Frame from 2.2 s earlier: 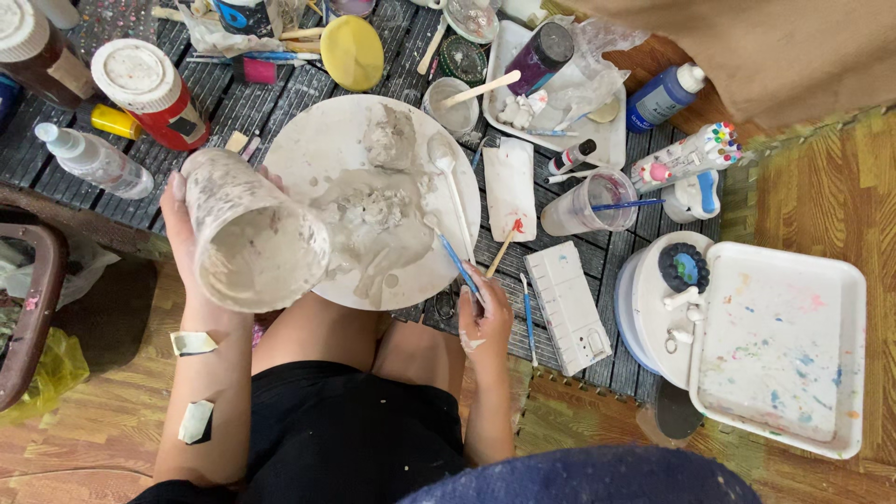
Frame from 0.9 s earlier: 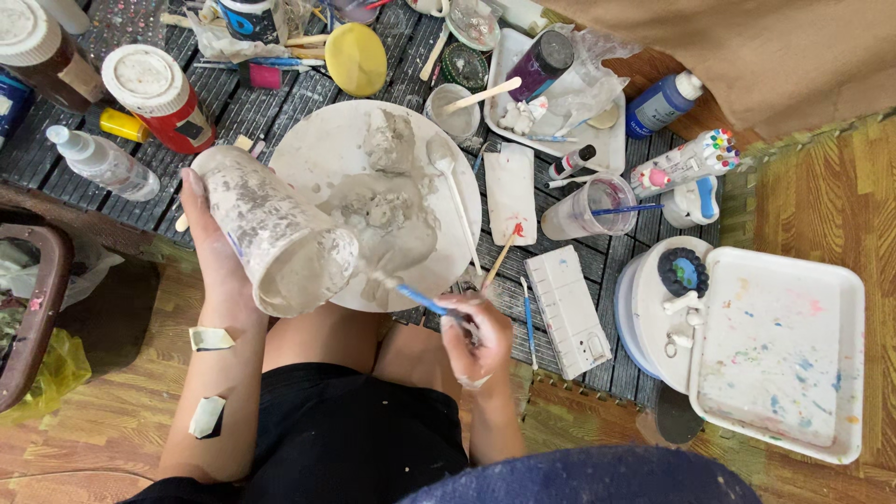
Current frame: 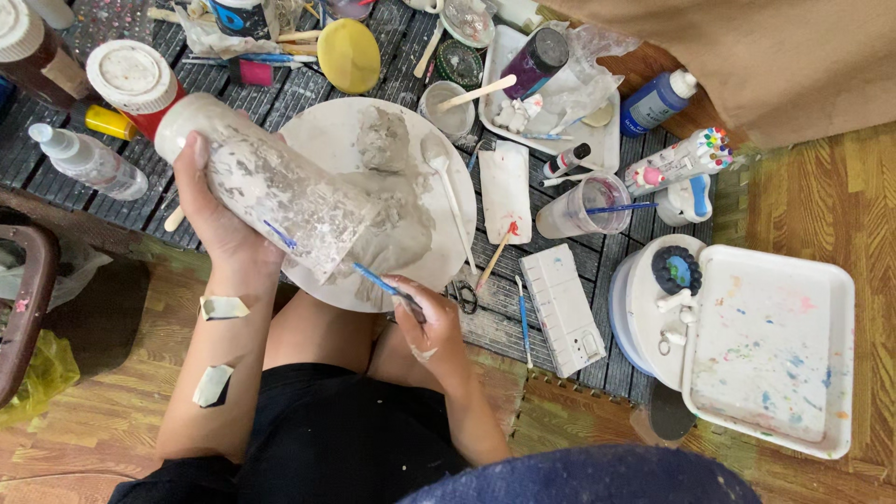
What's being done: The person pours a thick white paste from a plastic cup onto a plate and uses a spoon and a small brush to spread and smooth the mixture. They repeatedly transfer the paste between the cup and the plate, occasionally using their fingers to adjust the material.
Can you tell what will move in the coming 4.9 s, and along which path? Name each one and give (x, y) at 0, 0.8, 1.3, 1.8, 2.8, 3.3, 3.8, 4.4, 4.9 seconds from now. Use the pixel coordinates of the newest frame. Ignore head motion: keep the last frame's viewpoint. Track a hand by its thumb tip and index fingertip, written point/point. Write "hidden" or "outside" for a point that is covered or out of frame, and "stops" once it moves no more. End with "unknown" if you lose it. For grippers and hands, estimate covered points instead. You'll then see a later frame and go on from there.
paste-smeared plastic cup: (266, 189) (287, 188) (303, 173) (304, 164) (289, 159) (290, 155) (295, 137) (199, 205) (229, 215)
blue brush with paste-coated tip: (381, 284) (419, 266) (415, 243) (398, 247) (414, 224) (399, 239) (372, 251) (486, 268) (476, 296)
left hand: (188, 140)/(236, 116) (196, 132)/(241, 120) (211, 137)/(269, 121) (219, 138)/(283, 116) (199, 144)/(253, 113) (247, 141)/(287, 123) (195, 153)/(248, 111) (93, 199)/(139, 146) (142, 202)/(191, 166)
right hand: (396, 301)/(390, 278) (439, 293)/(439, 274) (426, 268)/(428, 247) (407, 269)/(408, 249) (427, 253)/(420, 230) (411, 263)/(406, 241) (388, 271)/(380, 251) (491, 301)/(486, 287) (485, 317)/(491, 306)

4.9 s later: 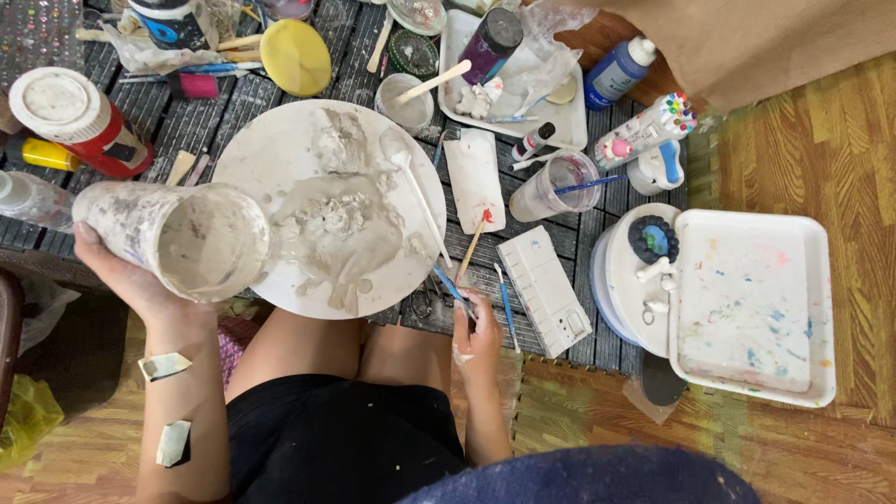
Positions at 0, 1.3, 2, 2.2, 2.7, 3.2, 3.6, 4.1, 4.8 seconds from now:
paste-smeared plastic cup: (175, 235) (235, 246) (247, 234) (251, 232) (261, 245) (256, 252) (269, 259) (272, 264) (202, 249)
blue brush with paste-coated tip: (449, 286) (359, 295) hidden hidden hidden hidden hidden hidden (347, 293)
left hand: (74, 233)/(126, 189) (135, 205)/(206, 178) (175, 206)/(167, 177) (196, 211)/(149, 181) (207, 234)/(167, 195) (137, 202)/(189, 178) (189, 208)/(198, 184) (173, 217)/(186, 181) (71, 204)/(137, 175)
right hand: (461, 305)/(465, 293) (395, 310)/(404, 300) (313, 269)/(307, 254) (300, 269)/(304, 248) (292, 279)/(287, 241) (286, 299)/(293, 270) (295, 307)/(297, 275) (333, 293)/(316, 263) (366, 310)/(357, 290)

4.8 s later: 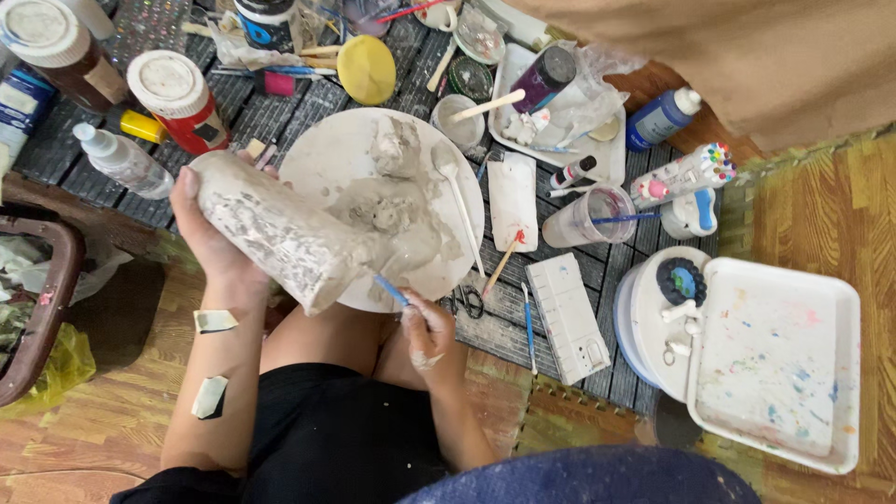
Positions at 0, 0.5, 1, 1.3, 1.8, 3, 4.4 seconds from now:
blue brush with paste-coated tip: (392, 291) (486, 253) (486, 239) (477, 236) (483, 242) (488, 247) (498, 242)
left hand: (183, 176)/(234, 157) (189, 190)/(241, 178) (197, 193)/(253, 182) (196, 192)/(250, 183) (194, 193)/(247, 179) (202, 189)/(259, 174) (197, 186)/(259, 179)
right hand: (408, 309)/(400, 290) (493, 275)/(496, 261) (491, 256)/(495, 241) (490, 256)/(491, 243) (499, 268)/(501, 255) (502, 272)/(505, 259) (508, 265)/(507, 260)

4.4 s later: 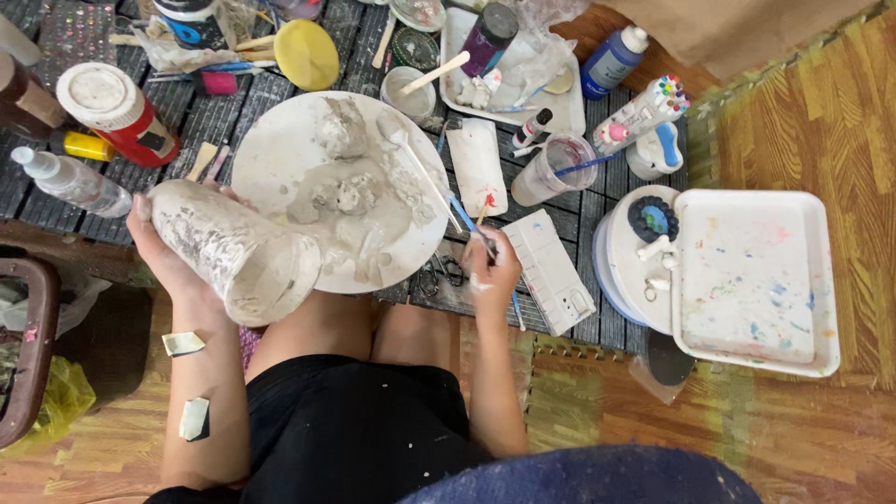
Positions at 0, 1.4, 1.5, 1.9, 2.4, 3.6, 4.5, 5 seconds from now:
paste-smeared plastic cup: (234, 249) (260, 237) (260, 234) (239, 233) (195, 228) (220, 231) (223, 182) (234, 99)
blue brush with paste-coated tip: (465, 218) hidden hidden (326, 285) (354, 274) (441, 258) stops
left hand: (130, 198)/(199, 184) (164, 176)/(224, 169) (163, 177)/(223, 170) (137, 168)/(211, 160) (78, 173)/(155, 156) (104, 188)/(168, 171) (142, 168)/(190, 152) (215, 118)/(289, 121)
right hand: (478, 240)/(477, 235) (340, 278)/(329, 257) (334, 277)/(325, 258) (359, 292)/(342, 277) (386, 288)/(380, 277) (452, 280)/(461, 280) (447, 281)/(453, 270) (446, 287)/(451, 275)

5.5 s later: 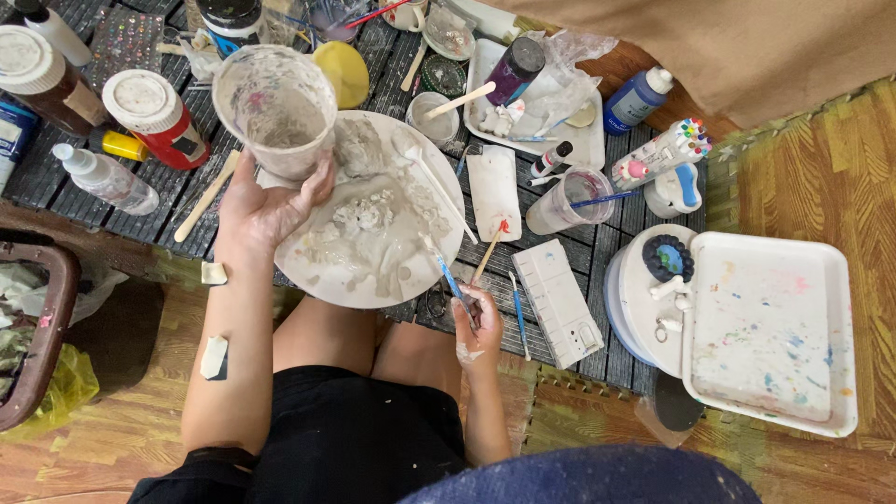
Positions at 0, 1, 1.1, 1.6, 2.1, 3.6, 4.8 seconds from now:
blue brush with paste-coated tip: (448, 276) (419, 275) (418, 276) (406, 274) (409, 280) (441, 264) (452, 254)
left hand: (245, 138)/(324, 149) (413, 253)/(423, 248) (410, 251)/(420, 249) (396, 245)/(403, 250) (398, 246)/(402, 251) (383, 239)/(364, 215) (314, 231)/(278, 196)
right hand: (455, 303)/(460, 291) (429, 302)/(428, 297) (427, 303)/(426, 297) (419, 305)/(418, 300) (421, 311)/(420, 306) (448, 288)/(450, 278) (465, 276)/(468, 265)

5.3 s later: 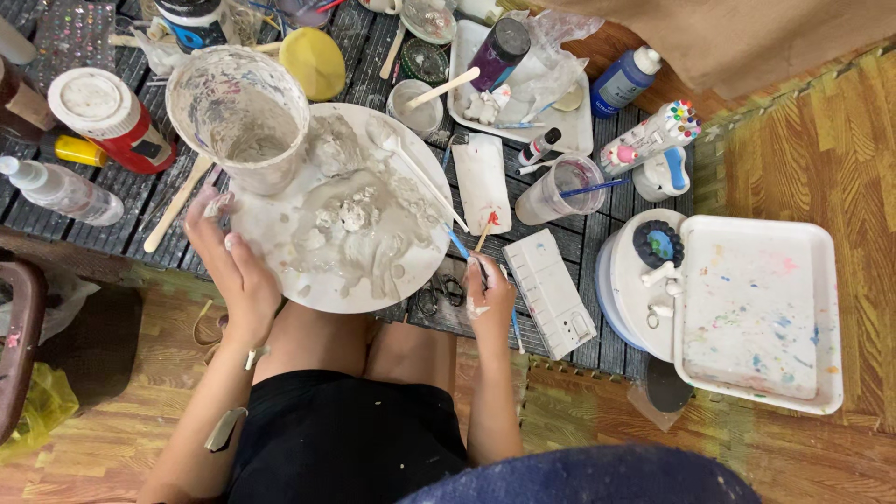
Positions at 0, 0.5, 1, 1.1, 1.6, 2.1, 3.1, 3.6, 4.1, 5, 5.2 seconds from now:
paste-smeared plastic cup: (244, 119) (244, 119) (244, 119) (244, 119) (233, 130) (155, 218) (218, 230) (241, 239) (264, 242) (292, 230) (293, 229)
blue brush with paste-coated tip: (459, 245) (463, 247) (480, 213) (463, 183) (433, 199) (467, 262) (444, 252) stops
white plastic spoon: (420, 172) (420, 172) (420, 172) (420, 172) (420, 172) (420, 172) (420, 172) (410, 151) (406, 174) hidden hidden
left hand: (234, 233)/(222, 196) (221, 240)/(221, 195) (272, 216)/(210, 178) (284, 207)/(194, 160) (290, 191)/(212, 138) (254, 252)/(196, 222) (291, 267)/(226, 212) (263, 259)/(203, 182) (276, 249)/(208, 167) (289, 253)/(258, 166) (288, 254)/(263, 170)
right hand: (471, 263)/(471, 254) (476, 267)/(476, 252) (495, 230)/(494, 220) (484, 203)/(481, 193) (451, 214)/(448, 198) (482, 287)/(483, 275) (478, 221)/(483, 204) (453, 187)/(455, 167) (492, 214)/(485, 194) (342, 248)/(344, 247) (345, 248)/(340, 238)

